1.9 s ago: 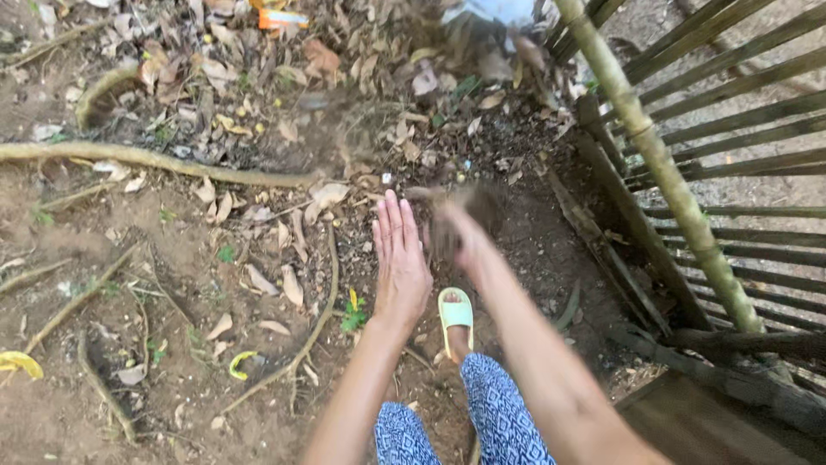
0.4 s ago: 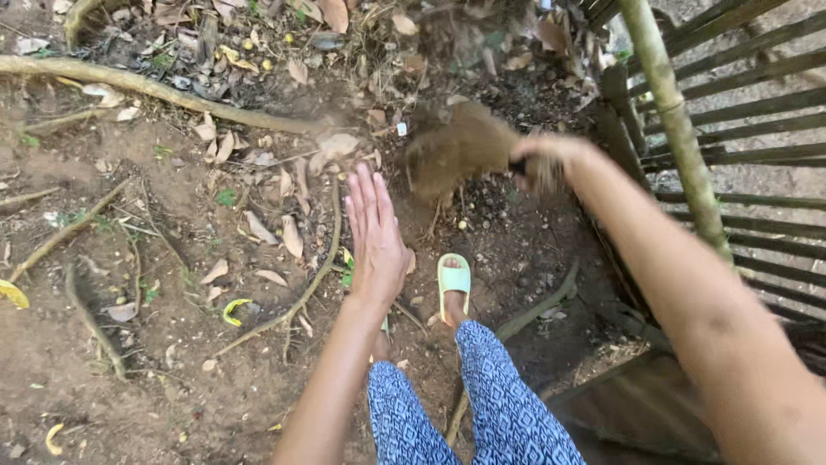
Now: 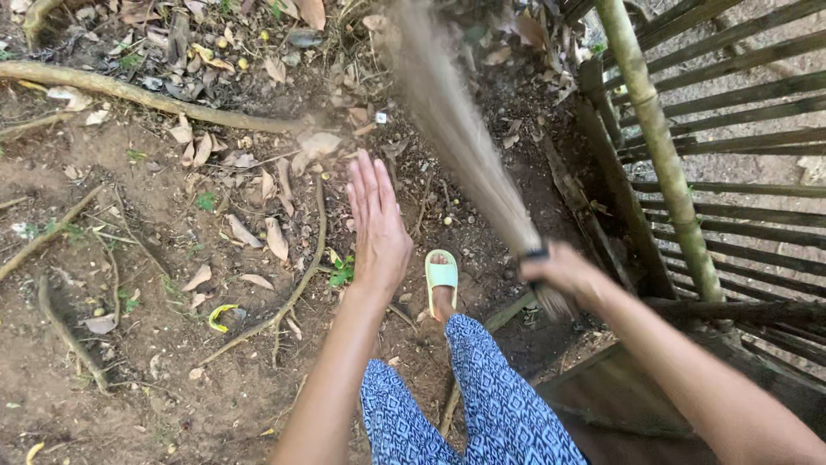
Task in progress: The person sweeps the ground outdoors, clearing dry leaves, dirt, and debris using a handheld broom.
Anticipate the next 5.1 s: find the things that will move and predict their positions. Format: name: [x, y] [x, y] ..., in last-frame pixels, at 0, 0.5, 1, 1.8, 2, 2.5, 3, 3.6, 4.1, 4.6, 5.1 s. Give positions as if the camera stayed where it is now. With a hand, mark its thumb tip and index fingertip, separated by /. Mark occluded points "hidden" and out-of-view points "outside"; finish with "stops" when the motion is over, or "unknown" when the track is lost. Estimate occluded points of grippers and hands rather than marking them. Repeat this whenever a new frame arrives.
stick broom with black binding: [475, 161] [496, 82] [510, 165] [485, 79] [474, 63] [383, 222] [344, 261] [282, 213] [238, 307] [271, 341] [260, 416]
left hand: [378, 223]/[374, 159] [382, 226]/[384, 159] [390, 219]/[388, 154] [374, 230]/[362, 166] [361, 244]/[346, 180] [296, 285]/[260, 230] [249, 332]/[199, 286] [214, 377]/[156, 334] [164, 420]/[100, 390] [154, 412]/[84, 381] [132, 426]/[62, 396]
right hand: [519, 271]/[520, 254] [517, 136]/[526, 139] [530, 205]/[538, 205] [515, 112]/[525, 124] [492, 140]/[500, 142] [413, 234]/[418, 237] [396, 299]/[407, 299] [314, 290]/[325, 287] [278, 313]/[288, 312] [316, 346]/[329, 348] [285, 444]/[303, 434]

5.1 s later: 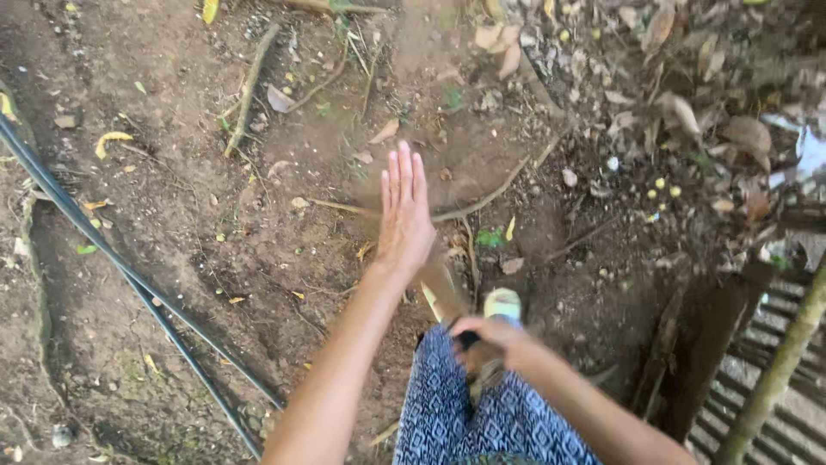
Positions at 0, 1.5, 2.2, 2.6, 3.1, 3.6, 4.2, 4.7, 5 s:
stick broom with black binding: [441, 291] [245, 273] [35, 166] [35, 107] outside outside outside outside outside
left hand: [408, 215]/[416, 152] [120, 242]/[56, 205] outside outside outside outside outside outside outside
right hand: [456, 328]/[458, 332] [249, 293]/[255, 297] [92, 175]/[105, 179] [43, 156]/[50, 168] [142, 34]/[156, 44] outside/[109, 1] outside outside outside

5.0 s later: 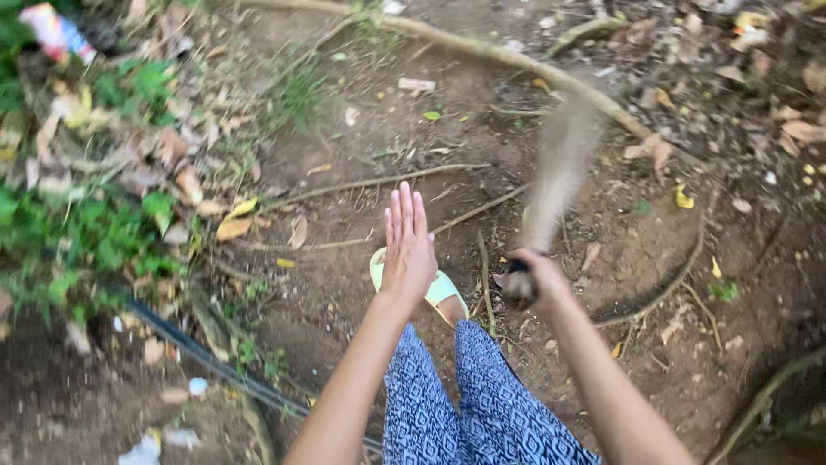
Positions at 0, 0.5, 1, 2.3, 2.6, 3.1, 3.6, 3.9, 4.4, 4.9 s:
stick broom with black binding: [550, 194] [517, 168] [347, 142] [633, 125] [589, 114] [586, 116] [616, 141] [562, 161] [591, 150] [654, 73]
left hand: [428, 236]/[413, 191] [396, 191]/[389, 141] [425, 129]/[427, 78] [594, 73]/[633, 30] [614, 56]/[665, 23] [642, 6]/outside outside [687, 22]/[736, 5] [686, 42]/[739, 30] [689, 28]/[743, 17]
right hand: [513, 254]/[512, 266] [484, 198]/[479, 206] [408, 160]/[393, 161] [598, 157]/[594, 169] [562, 155]/[564, 167] [562, 143]/[566, 162] [551, 157]/[547, 179] [555, 142]/[545, 140] [559, 105]/[546, 126] [574, 76]/[567, 89]

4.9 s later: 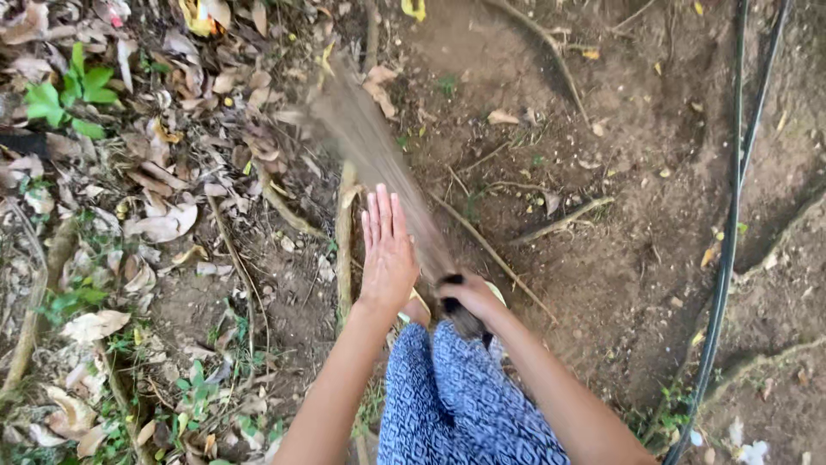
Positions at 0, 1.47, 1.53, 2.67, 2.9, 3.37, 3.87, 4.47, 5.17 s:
stick broom with black binding: [394, 194] [378, 59] [418, 72] [328, 4] [312, 80] [283, 151] [321, 171] [280, 58] outside
left hand: [410, 238]/[390, 193] [438, 103]/[415, 52] [433, 100]/[410, 49] [377, 83]/[342, 24] [347, 79]/[300, 22] [251, 177]/[170, 139] [200, 169]/[113, 169] [228, 125]/[161, 131] [246, 42]/[172, 22]
right hand: [441, 292]/[444, 284] [436, 155]/[442, 139] [441, 156]/[449, 144] [411, 93]/[410, 92] [409, 149]/[411, 152] [344, 181]/[353, 192] [345, 186]/[358, 185] [343, 40]/[352, 39] outside

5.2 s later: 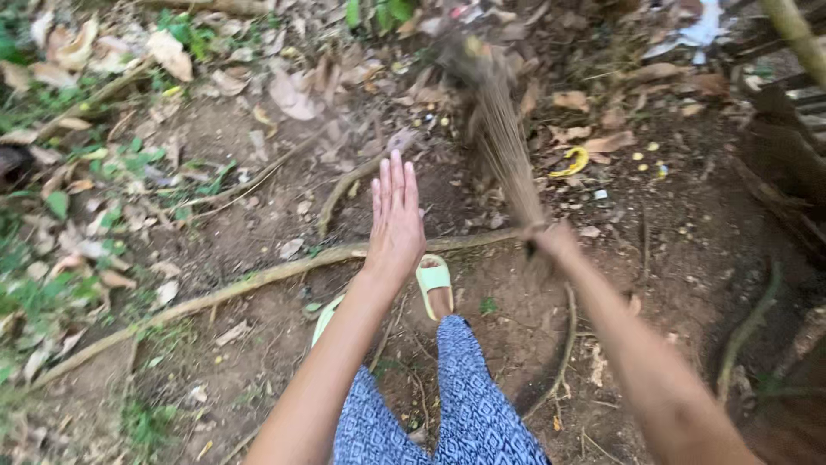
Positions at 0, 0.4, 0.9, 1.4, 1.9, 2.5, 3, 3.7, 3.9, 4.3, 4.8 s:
stick broom with black binding: [508, 155] [531, 214] [528, 236] [569, 197] [625, 127] [557, 116] [507, 110] [408, 127] [404, 142] [418, 115] [347, 119]
left hand: [415, 210]/[404, 159] [453, 207]/[457, 154] [500, 195]/[509, 141] [507, 193]/[521, 140] [492, 197]/[509, 145] [460, 201]/[464, 149] [380, 190]/[369, 140] [282, 168]/[269, 117] [269, 163]/[256, 112] [259, 166]/[242, 113] [227, 167]/[204, 103]
right hand: [522, 244]/[531, 243] [552, 267]/[563, 273] [559, 267]/[573, 260] [589, 276]/[604, 242] [618, 226]/[636, 202] [547, 207]/[567, 181] [508, 173]/[523, 170] [415, 178]/[429, 178] [385, 220]/[401, 209] [420, 157]/[434, 168] [345, 170]/[336, 187]

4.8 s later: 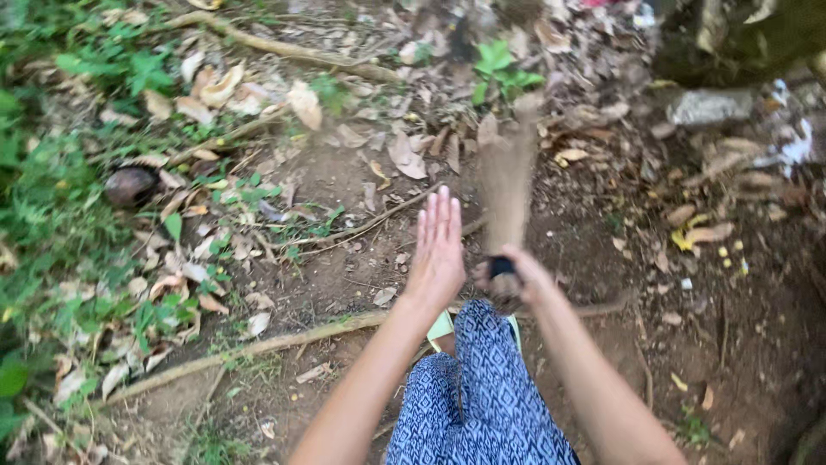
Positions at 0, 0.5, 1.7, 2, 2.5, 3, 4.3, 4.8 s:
stick broom with black binding: [507, 200] [346, 202] [506, 98] [269, 126] [423, 88] [415, 77] outside outside
left hand: [446, 249]/[448, 196] [394, 213]/[380, 163] [340, 89]/[330, 34] [297, 85]/[286, 25] [260, 87]/[258, 22] [296, 26]/outside outside outside
right hand: [497, 246]/[483, 258] [396, 227]/[392, 239] [448, 149]/[445, 158] [315, 161]/[309, 172] [365, 137]/[365, 146] [417, 112]/[411, 129] [386, 16]/[381, 26] outside/[397, 5]

